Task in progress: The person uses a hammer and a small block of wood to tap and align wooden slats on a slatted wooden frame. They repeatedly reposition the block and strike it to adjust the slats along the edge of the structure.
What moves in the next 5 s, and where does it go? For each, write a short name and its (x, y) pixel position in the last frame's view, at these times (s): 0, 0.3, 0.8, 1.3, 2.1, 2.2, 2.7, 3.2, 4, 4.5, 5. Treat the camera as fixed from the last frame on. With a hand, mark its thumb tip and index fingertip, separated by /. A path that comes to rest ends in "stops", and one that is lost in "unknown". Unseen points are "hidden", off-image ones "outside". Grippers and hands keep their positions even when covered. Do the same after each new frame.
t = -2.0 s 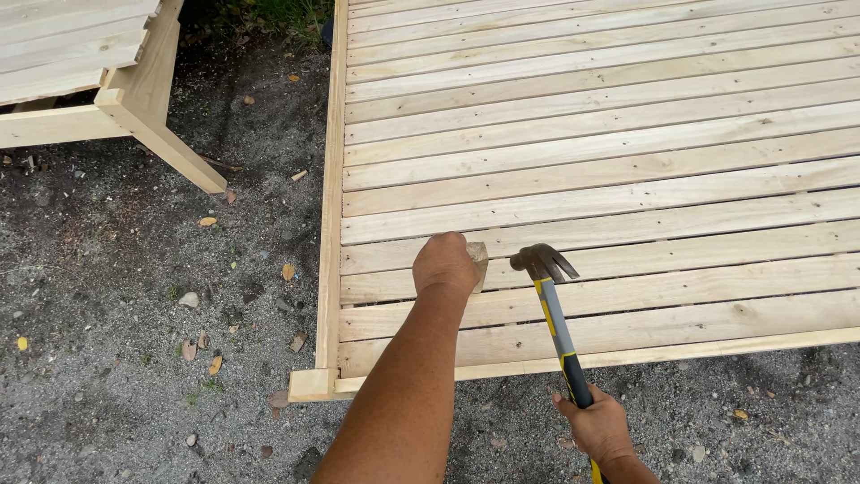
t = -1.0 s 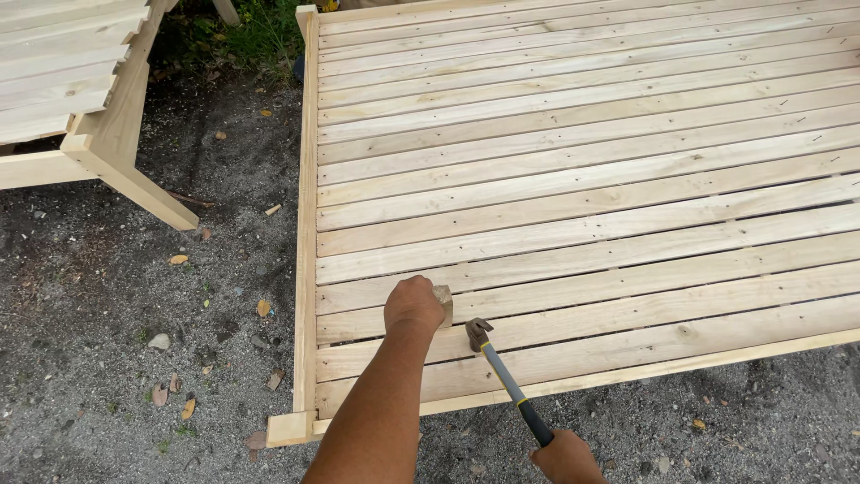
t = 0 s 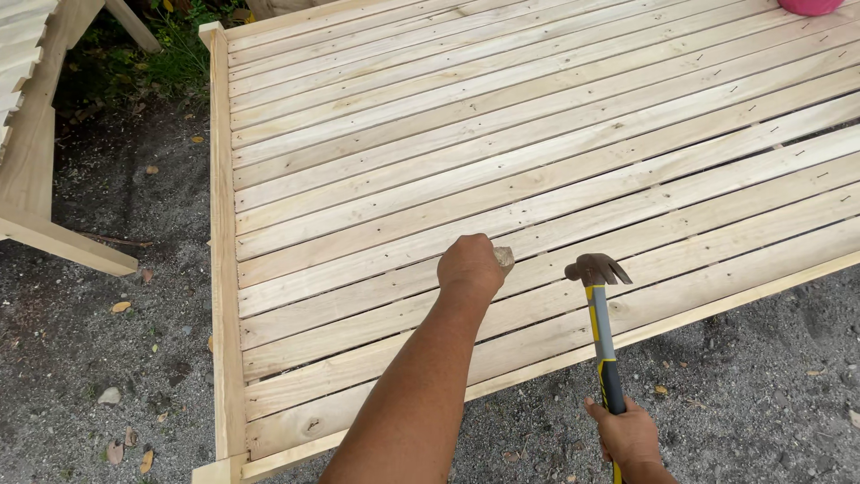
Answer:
claw hammer with yellow and grey handle: (603, 336) (596, 345) (608, 340) (571, 351) (437, 294) (412, 295) (356, 277) (358, 265) (350, 252) (330, 248) (323, 251)
tapered wooden wedge block: (503, 261) (523, 252) (522, 250) (518, 269) (349, 285) (320, 287) (257, 298) (257, 275) (248, 256) (264, 283) (293, 290)
left hand: (492, 275)/(487, 264) (507, 264)/(504, 253) (508, 265)/(503, 254) (501, 285)/(500, 276) (352, 298)/(332, 296) (325, 301)/(305, 300) (268, 311)/(247, 314) (265, 287)/(250, 286) (240, 274)/(232, 266) (273, 317)/(260, 321) (332, 297)/(293, 307)
right hand: (582, 400)/(598, 415) (581, 404)/(594, 416) (588, 401)/(601, 413) (556, 408)/(574, 427) (448, 346)/(469, 357) (428, 343)/(448, 353) (378, 311)/(402, 314) (383, 293)/(398, 288) (371, 262)/(383, 263) (352, 266)/(364, 262) (336, 272)/(351, 269)

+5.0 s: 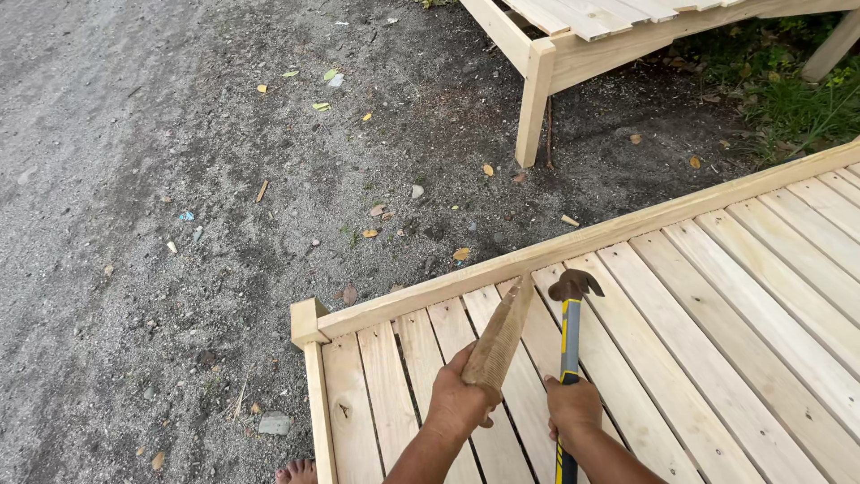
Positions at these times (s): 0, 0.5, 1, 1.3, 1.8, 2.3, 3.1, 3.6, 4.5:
claw hammer with yellow and grey handle: (570, 352) (579, 346) (606, 341) (604, 341) (599, 312) (601, 307) (597, 315) (600, 311) (586, 324)
tapered wooden wedge block: (500, 339) (509, 340) (526, 308) (528, 300) (500, 294) (503, 291) (503, 291) (500, 296) (499, 282)
left hand: (497, 394)/(483, 341) (511, 382)/(487, 347) (534, 320)/(506, 301) (541, 309)/(509, 295) (493, 288)/(475, 284) (495, 285)/(468, 275) (488, 286)/(458, 272) (484, 295)/(452, 279) (510, 247)/(462, 239)
right hand: (546, 374)/(554, 395) (556, 370)/(570, 392) (591, 372)/(608, 388) (591, 378)/(609, 393) (585, 343)/(604, 364) (589, 338)/(609, 359) (590, 349)/(609, 363) (591, 341)/(613, 357) (579, 360)/(600, 376)

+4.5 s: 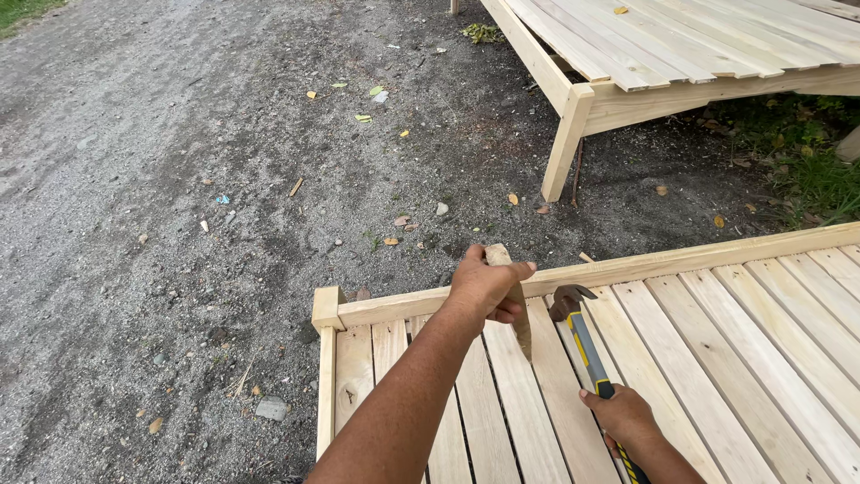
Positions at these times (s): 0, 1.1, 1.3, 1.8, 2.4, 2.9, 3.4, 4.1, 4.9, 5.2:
claw hammer with yellow and grey handle: (591, 360) (570, 285) (574, 289) (585, 303) (604, 304) (586, 381) (590, 379) (582, 342) (598, 335) (586, 343)
tapered wooden wedge block: (513, 301) (503, 294) (505, 304) (511, 306) (521, 303) (528, 301) (524, 320) (509, 316) stops
left hand: (530, 269)/(484, 256) (518, 291)/(489, 251) (516, 291)/(488, 252) (528, 299)/(498, 254) (540, 304)/(509, 260) (541, 303)/(519, 241) (530, 265)/(496, 245) (503, 270)/(480, 252) stops
right hand: (580, 395)/(599, 415) (565, 340)/(593, 353) (584, 347)/(615, 358) (587, 354)/(618, 364) (594, 353)/(622, 367) (589, 424)/(607, 431) (589, 420)/(610, 434) (592, 378)/(610, 383) (610, 373)/(624, 376) (606, 374)/(624, 379)

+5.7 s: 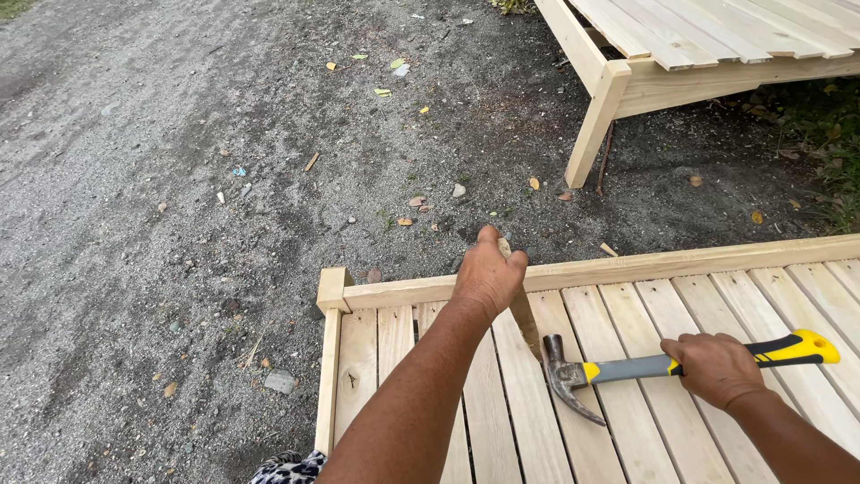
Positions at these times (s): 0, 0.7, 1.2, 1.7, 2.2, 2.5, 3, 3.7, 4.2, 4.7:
claw hammer with yellow and grey handle: (645, 367) (633, 323) (635, 340) (609, 315) (596, 323) (606, 336) (597, 333) (576, 340) (649, 333) (648, 331)
left hand: (517, 257)/(495, 238) (508, 261)/(487, 240) (503, 260)/(483, 238) (521, 255)/(495, 236) (510, 255)/(489, 235) (522, 254)/(495, 234) (528, 253)/(499, 233) (558, 271)/(534, 237) (555, 287)/(536, 229) (547, 288)/(530, 228)
right hand: (683, 365)/(673, 358) (674, 330)/(664, 325) (662, 351)/(656, 345) (611, 348)/(630, 347) (599, 354)/(628, 375) (603, 365)/(631, 390) (593, 363)/(616, 382) (574, 369)/(604, 386) (637, 362)/(663, 384) (630, 360)/(652, 387)

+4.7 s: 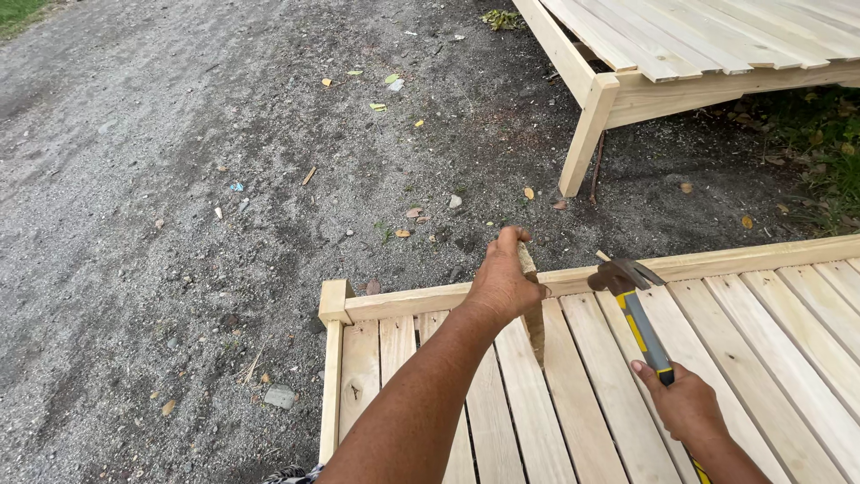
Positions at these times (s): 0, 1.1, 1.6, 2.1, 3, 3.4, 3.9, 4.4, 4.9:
claw hammer with yellow and grey handle: (646, 336) (627, 347) (624, 344) (617, 348) (527, 357) (463, 386) (477, 387) (484, 382) (484, 376)
tapered wooden wedge block: (533, 312) (472, 281) (446, 280) (451, 282) (392, 286) (363, 288) (349, 286) (371, 309) (380, 313)
left hand: (546, 295)/(527, 237) (490, 279)/(460, 217) (466, 274)/(437, 217) (467, 275)/(435, 224) (408, 278)/(388, 224) (376, 279)/(355, 228) (363, 275)/(337, 221) (380, 305)/(362, 245) (387, 310)/(369, 252)
right hand: (630, 365)/(653, 393) (617, 366)/(642, 396) (617, 371)/(644, 399) (608, 373)/(633, 399) (526, 388)/(544, 411) (473, 419)/(498, 431) (487, 427)/(500, 420) (484, 417)/(500, 416) (494, 416)/(503, 417)

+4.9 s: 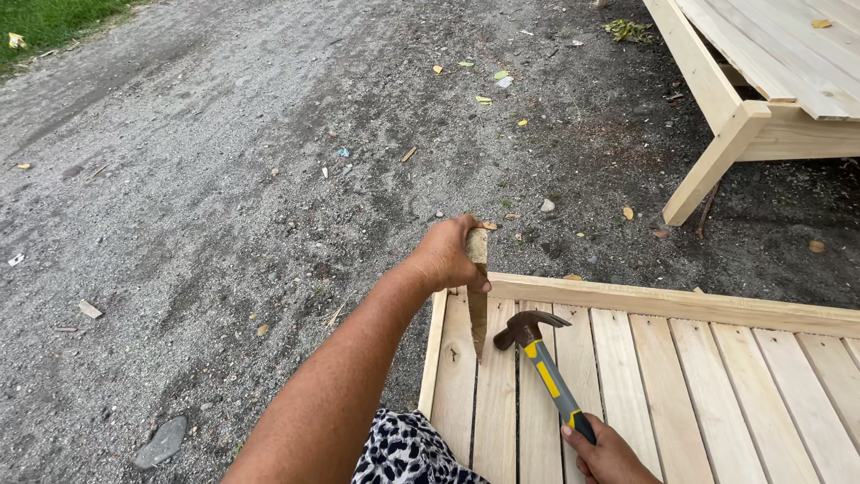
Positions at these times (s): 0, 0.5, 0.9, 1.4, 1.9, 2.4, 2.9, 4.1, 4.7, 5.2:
claw hammer with yellow and grey handle: (554, 383) (552, 362) (568, 306) (554, 311) (575, 302) (586, 296) (566, 337) (505, 345) (508, 340) (505, 338)
tapered wooden wedge block: (477, 293) (482, 304) (475, 305) (474, 315) (474, 311) (472, 312) (473, 322) (461, 335) stops
left hand: (487, 291)/(477, 233) (493, 303)/(481, 241) (488, 302)/(455, 225) (488, 307)/(452, 228) (487, 311)/(449, 228) (484, 317)/(448, 231) (503, 262)/(483, 258) (458, 273)/(441, 277) (457, 270)/(443, 273) (458, 266)/(442, 269)
right hand: (558, 424)/(565, 428) (564, 404)/(574, 409) (570, 350)/(586, 364) (566, 351)/(578, 362) (572, 352)/(584, 361) (577, 343)/(584, 356) (567, 384)/(575, 399) (529, 397)/(539, 388) stops

